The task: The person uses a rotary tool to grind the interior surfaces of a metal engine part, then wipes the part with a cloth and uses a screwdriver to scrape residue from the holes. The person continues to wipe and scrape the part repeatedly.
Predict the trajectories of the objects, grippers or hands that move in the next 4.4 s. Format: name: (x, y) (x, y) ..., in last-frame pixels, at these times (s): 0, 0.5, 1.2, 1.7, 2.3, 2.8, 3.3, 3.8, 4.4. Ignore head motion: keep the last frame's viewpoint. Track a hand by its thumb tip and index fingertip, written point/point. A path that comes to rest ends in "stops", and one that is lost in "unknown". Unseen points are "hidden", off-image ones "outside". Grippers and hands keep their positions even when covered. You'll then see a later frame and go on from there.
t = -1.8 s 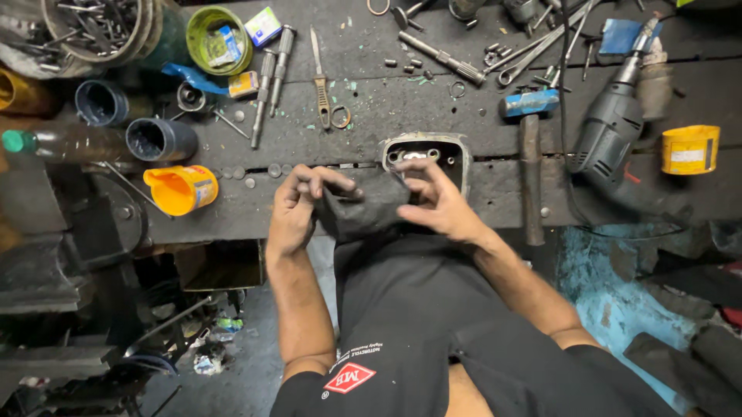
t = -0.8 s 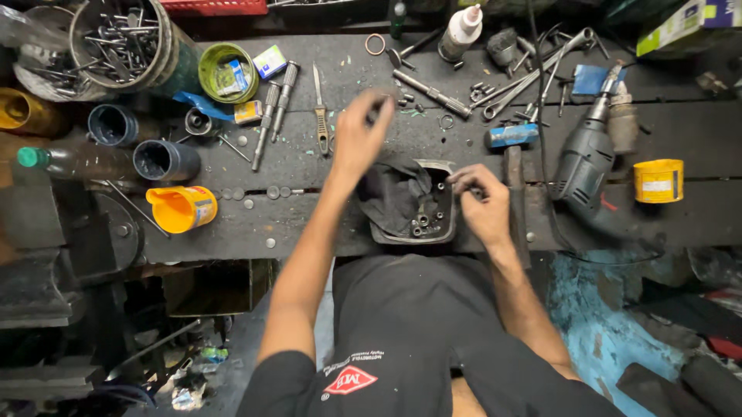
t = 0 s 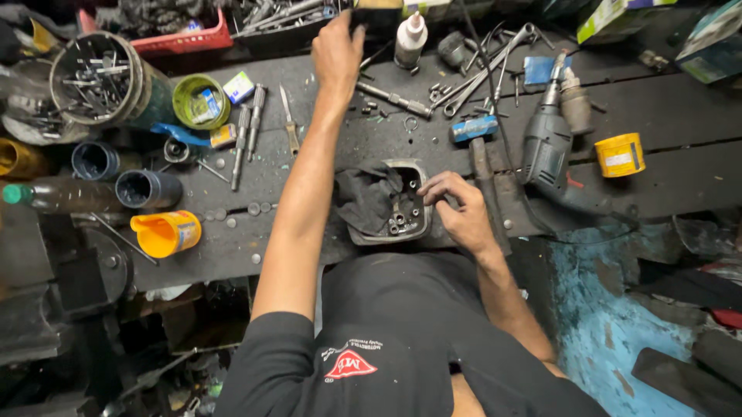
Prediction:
dark grey cloth rag: (366, 197) (366, 197) (341, 177) (346, 179) (342, 178) (345, 176) (343, 176) (347, 178) (347, 182)
green-handled screwdriver: (351, 23) (464, 151) (448, 181) (421, 173) (380, 155) (384, 148) (436, 144) (433, 153) (376, 156)
left hand: (365, 22)/(351, 12) (436, 154)/(437, 125) (346, 181)/(344, 163) (372, 202)/(365, 180) (370, 206)/(369, 189) (369, 195)/(365, 177) (370, 196)/(366, 187) (374, 199)/(373, 187) (372, 202)/(369, 189)
right hand: (442, 205)/(432, 203) (446, 133)/(450, 119) (516, 172)/(491, 178) (471, 160)/(457, 168) (382, 130)/(382, 150) (391, 100)/(388, 117) (502, 89)/(479, 114) (497, 109)/(478, 128) (380, 123)/(384, 142)

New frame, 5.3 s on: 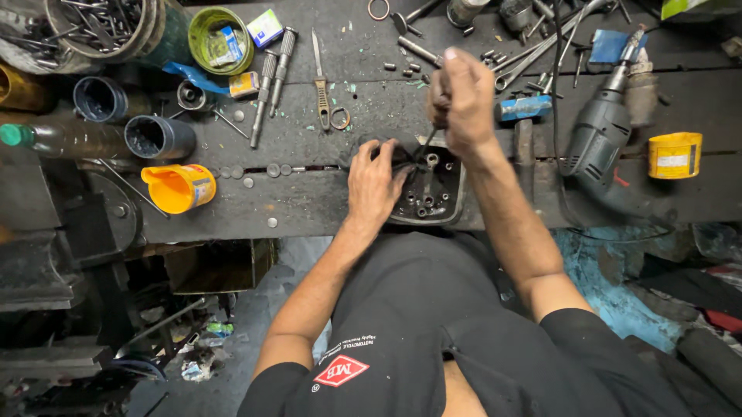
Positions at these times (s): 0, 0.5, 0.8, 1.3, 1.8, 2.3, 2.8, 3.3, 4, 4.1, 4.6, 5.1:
dark grey cloth rag: (388, 154) (380, 144) (386, 157) (296, 158) (296, 158) (296, 158) (296, 158) (303, 148) (315, 164) (332, 169) (422, 203) (436, 195)
metal engine cylinder head: (427, 185) (427, 185) (427, 185) (427, 185) (414, 180) (431, 170) (418, 177) (411, 171) stops
green-handled screwdriver: (438, 118) (512, 133) (518, 144) (474, 175) (477, 190) (534, 214) (491, 180) (550, 146) outside outside hidden hidden
left hand: (408, 169)/(395, 143) (412, 170)/(407, 159) (396, 160)/(395, 156) (392, 216)/(364, 146) (399, 229)/(384, 168) (404, 224)/(358, 160) (411, 227)/(400, 177) (335, 149)/(307, 115) (320, 154)/(302, 156) (328, 160)/(308, 166) (395, 193)/(391, 187) (379, 160)/(372, 137)
right hand: (453, 48)/(453, 85) (580, 56)/(550, 104) (589, 73)/(561, 119) (454, 171)/(464, 156) (455, 186)/(459, 162) (500, 216)/(502, 162) (467, 182)/(464, 159) (577, 121)/(557, 130) outside (358, 117)/(350, 76) (462, 205)/(462, 192) (427, 180)/(425, 159)

